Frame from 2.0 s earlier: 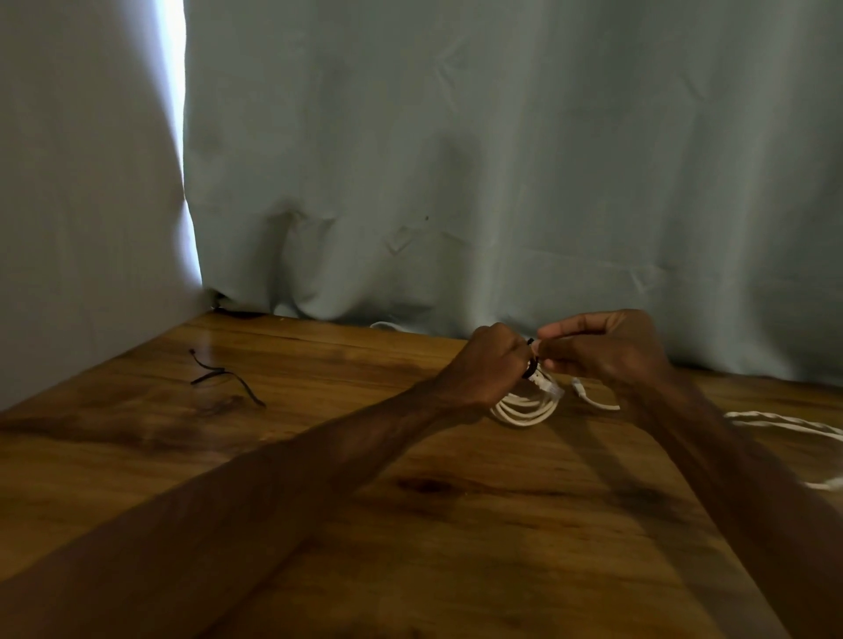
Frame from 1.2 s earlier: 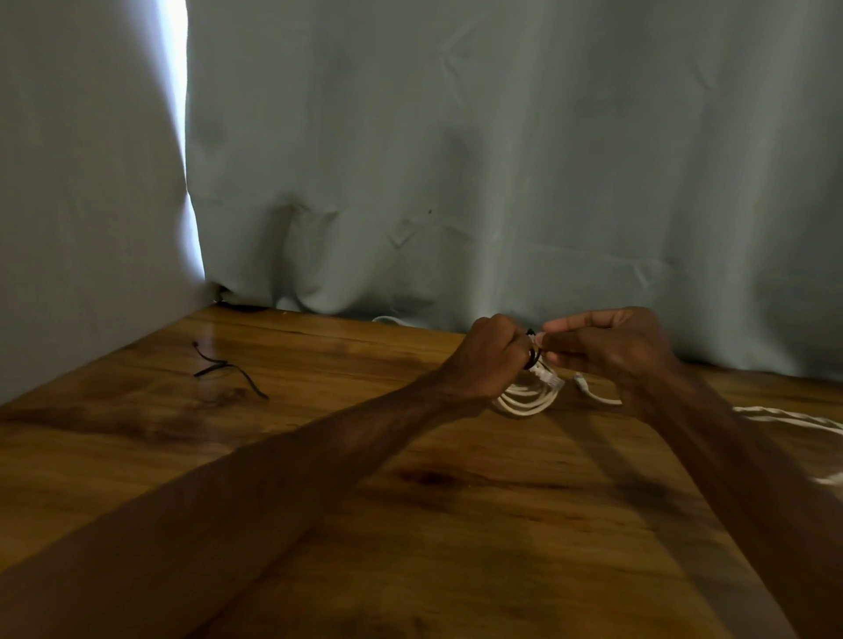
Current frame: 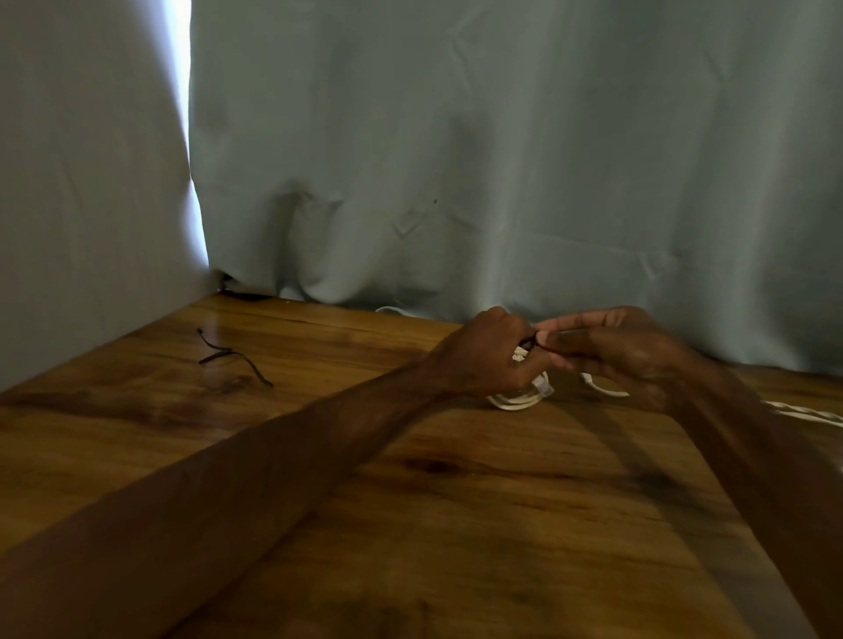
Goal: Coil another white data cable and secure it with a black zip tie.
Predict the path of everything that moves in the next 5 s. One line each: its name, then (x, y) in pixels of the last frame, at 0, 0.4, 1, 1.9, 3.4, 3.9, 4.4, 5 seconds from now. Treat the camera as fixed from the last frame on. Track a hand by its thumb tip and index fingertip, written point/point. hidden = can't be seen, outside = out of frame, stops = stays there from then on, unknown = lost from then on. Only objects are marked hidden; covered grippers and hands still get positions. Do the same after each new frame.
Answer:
coiled white data cable: (519, 385) (518, 384) (519, 390) (512, 387) (523, 393) (531, 394) (536, 399) (538, 401)
black zip tie: (528, 344) (530, 341) (522, 350) (514, 348) (523, 353) (533, 355) (537, 359) (538, 361)
left hand: (546, 344)/(521, 361) (550, 334)/(515, 363) (513, 342)/(514, 355) (506, 334)/(516, 361) (509, 342)/(507, 378) (520, 332)/(523, 382) (527, 335)/(524, 380) (530, 343)/(526, 382)
right hand: (546, 340)/(539, 333) (551, 335)/(543, 333) (541, 315)/(534, 324) (517, 342)/(519, 339) (523, 335)/(529, 337) (547, 329)/(541, 320) (547, 343)/(538, 330) (546, 333)/(542, 324)

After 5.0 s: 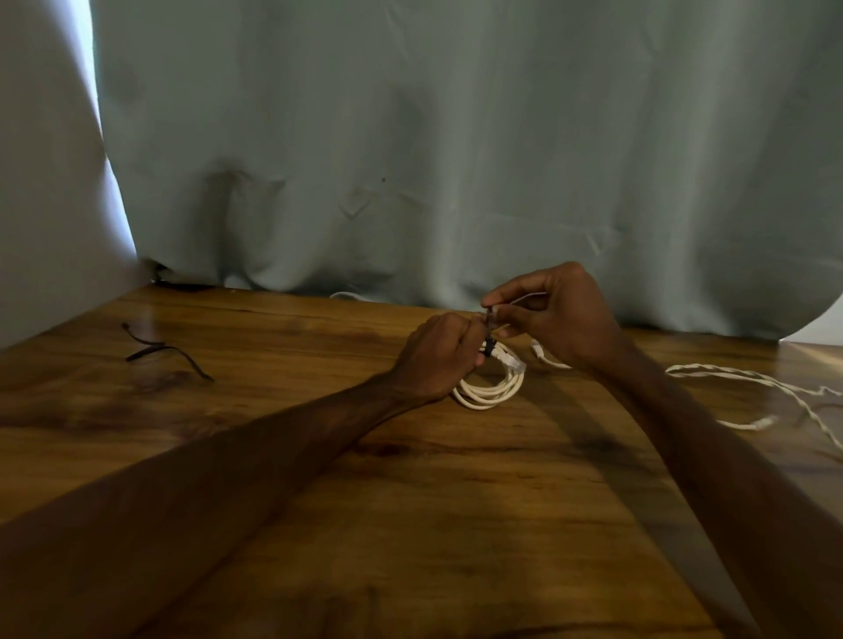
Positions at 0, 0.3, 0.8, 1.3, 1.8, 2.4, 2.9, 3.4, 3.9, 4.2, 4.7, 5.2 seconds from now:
coiled white data cable: (490, 378) (490, 379) (489, 379) (490, 378) (491, 379) (491, 381) (491, 380) (489, 379) (484, 369) (492, 353) (559, 388) outside
black zip tie: (489, 339) (490, 340) (489, 340) (492, 341) (492, 342) (492, 343) (491, 340) (488, 338) (485, 332) (501, 321) (584, 360) outside
left hand: (481, 321)/(478, 360) (482, 312)/(479, 358) (482, 312)/(481, 361) (480, 312)/(478, 357) (479, 313)/(481, 357) (477, 317)/(481, 356) (480, 320)/(481, 360) (475, 312)/(482, 359) (464, 293)/(458, 350) (478, 294)/(469, 339) (529, 322)/(529, 357) outside/(790, 466)
right hand: (496, 311)/(491, 301) (498, 318)/(493, 305) (497, 324)/(492, 313) (506, 328)/(495, 316) (507, 331)/(497, 323) (496, 330)/(491, 325) (506, 330)/(491, 320) (504, 316)/(492, 320) (488, 358)/(485, 353) (500, 341)/(503, 345) (575, 384)/(578, 387) outside

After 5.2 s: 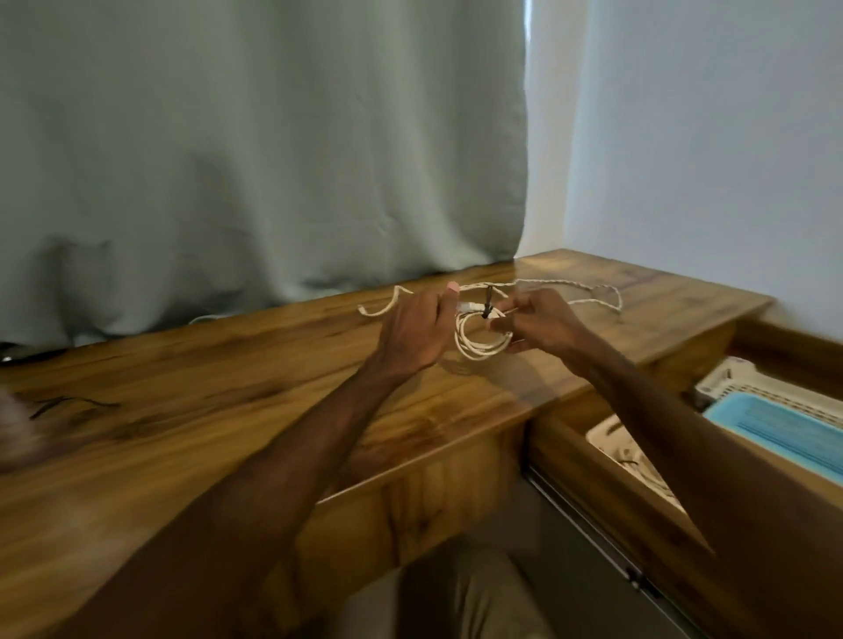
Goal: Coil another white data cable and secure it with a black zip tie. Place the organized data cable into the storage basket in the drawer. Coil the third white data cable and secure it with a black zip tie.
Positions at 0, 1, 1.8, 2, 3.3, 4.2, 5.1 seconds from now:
coiled white data cable: (482, 332) (758, 432) (748, 438) (748, 438) hidden hidden hidden
black zip tie: (487, 307) (771, 412) (753, 433) (753, 433) hidden hidden hidden
twisted white data cable: (516, 285) (516, 285) (516, 285) (516, 285) (508, 301) (487, 306) (464, 319)
left hand: (453, 282)/(443, 318) (673, 363)/(664, 345) (662, 367)/(655, 351) (661, 370)/(655, 352) (379, 320)/(368, 291) (362, 272)/(381, 281) (335, 291)/(348, 252)
right hand: (491, 327)/(493, 320) (774, 429)/(793, 431) (776, 417)/(775, 420) (748, 402)/(747, 407) (402, 317)/(401, 292) (373, 294)/(375, 313) (339, 316)/(337, 331)

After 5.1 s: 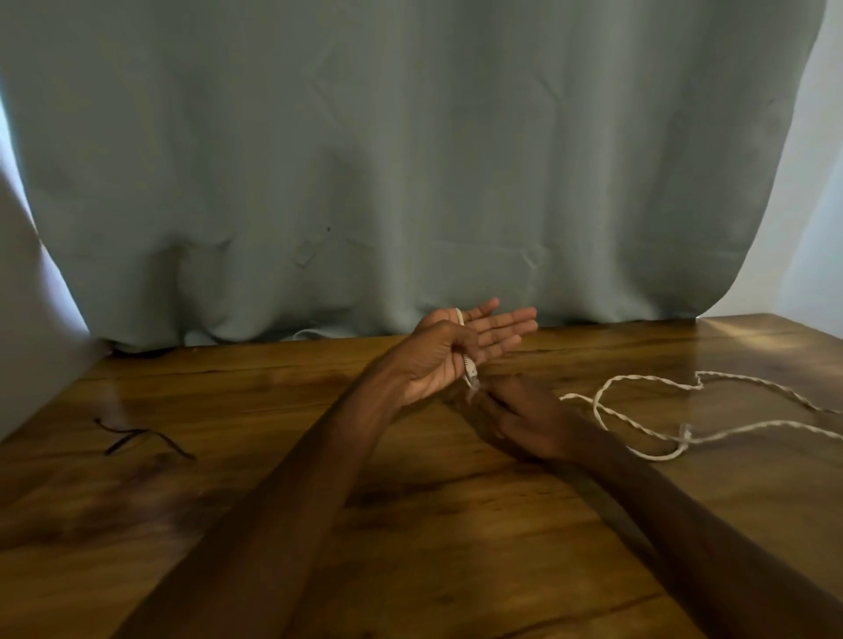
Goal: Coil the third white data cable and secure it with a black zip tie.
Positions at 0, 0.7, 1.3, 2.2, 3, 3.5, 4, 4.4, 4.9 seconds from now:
twisted white data cable: (632, 408) (605, 419) (631, 424) (541, 446) (513, 355) (622, 392) (580, 388) (492, 380) (457, 394)
left hand: (479, 363)/(505, 307) (452, 377)/(468, 346) (523, 379)/(561, 383) (451, 364)/(452, 346) (428, 338)/(413, 349) (490, 333)/(477, 384) (516, 330)/(541, 328) (433, 309)/(451, 305) (433, 316)/(431, 302)
right hand: (474, 393)/(466, 409) (483, 378)/(472, 388) (498, 386)/(496, 417) (472, 389)/(468, 391) (535, 382)/(538, 339) (506, 349)/(499, 344) (494, 385)/(489, 390) (438, 408)/(436, 416) (446, 404)/(456, 426)

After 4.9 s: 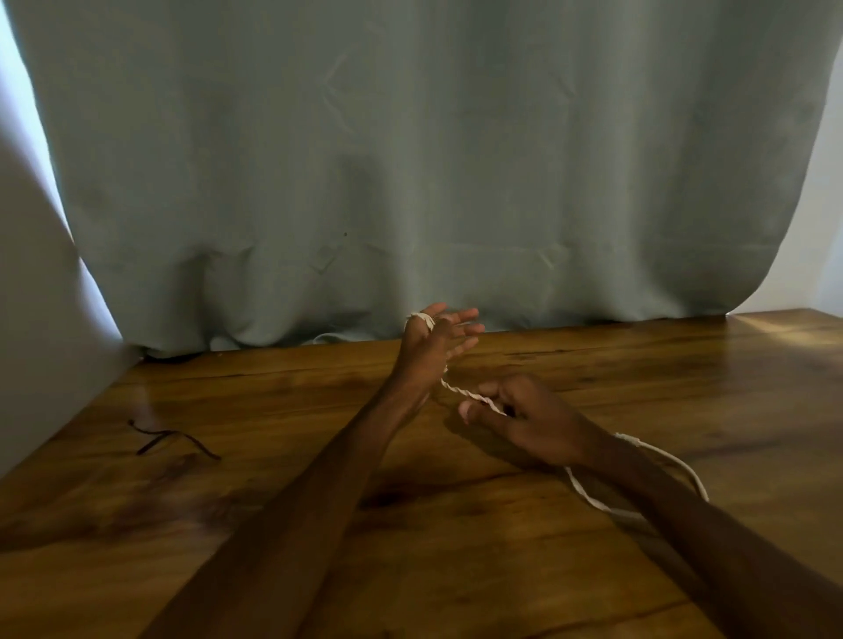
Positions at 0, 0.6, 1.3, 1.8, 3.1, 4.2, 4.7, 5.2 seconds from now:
twisted white data cable: (474, 395) (499, 365) (468, 350) (453, 368) (422, 339) (514, 317) (539, 361) (490, 390)
left hand: (448, 317)/(446, 303) (511, 336)/(518, 390) (480, 304)/(505, 293) (451, 323)/(457, 315) (390, 282)/(378, 305) (494, 333)/(468, 364) (542, 402)/(520, 402) (526, 320)/(514, 337)
right hand: (462, 404)/(473, 427) (530, 347)/(531, 365) (479, 401)/(472, 397) (476, 394)/(472, 405) (520, 359)/(514, 324) (566, 303)/(540, 305) (604, 290)/(577, 295) (518, 362)/(513, 393)

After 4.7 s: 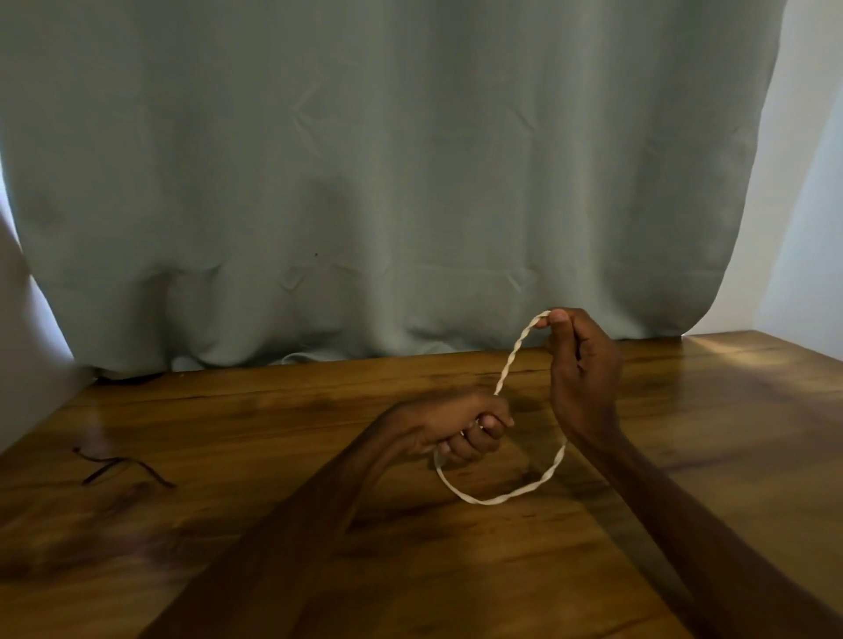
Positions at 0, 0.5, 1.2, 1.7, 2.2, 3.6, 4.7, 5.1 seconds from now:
twisted white data cable: (503, 382) (456, 411) (420, 374) (417, 390) (463, 378) (417, 362) (452, 376) (463, 387)
left hand: (507, 423)/(485, 423) (489, 343)/(478, 359) (426, 327)/(432, 333) (429, 359)/(437, 370) (473, 321)/(470, 383) (430, 324)/(442, 328) (472, 339)/(466, 395) (490, 349)/(454, 375)
right hand: (563, 314)/(539, 319) (485, 382)/(480, 414) (428, 420)/(424, 437) (458, 382)/(453, 395) (497, 365)/(486, 361) (440, 416)/(441, 437) (507, 348)/(495, 344) (479, 367)/(458, 363)

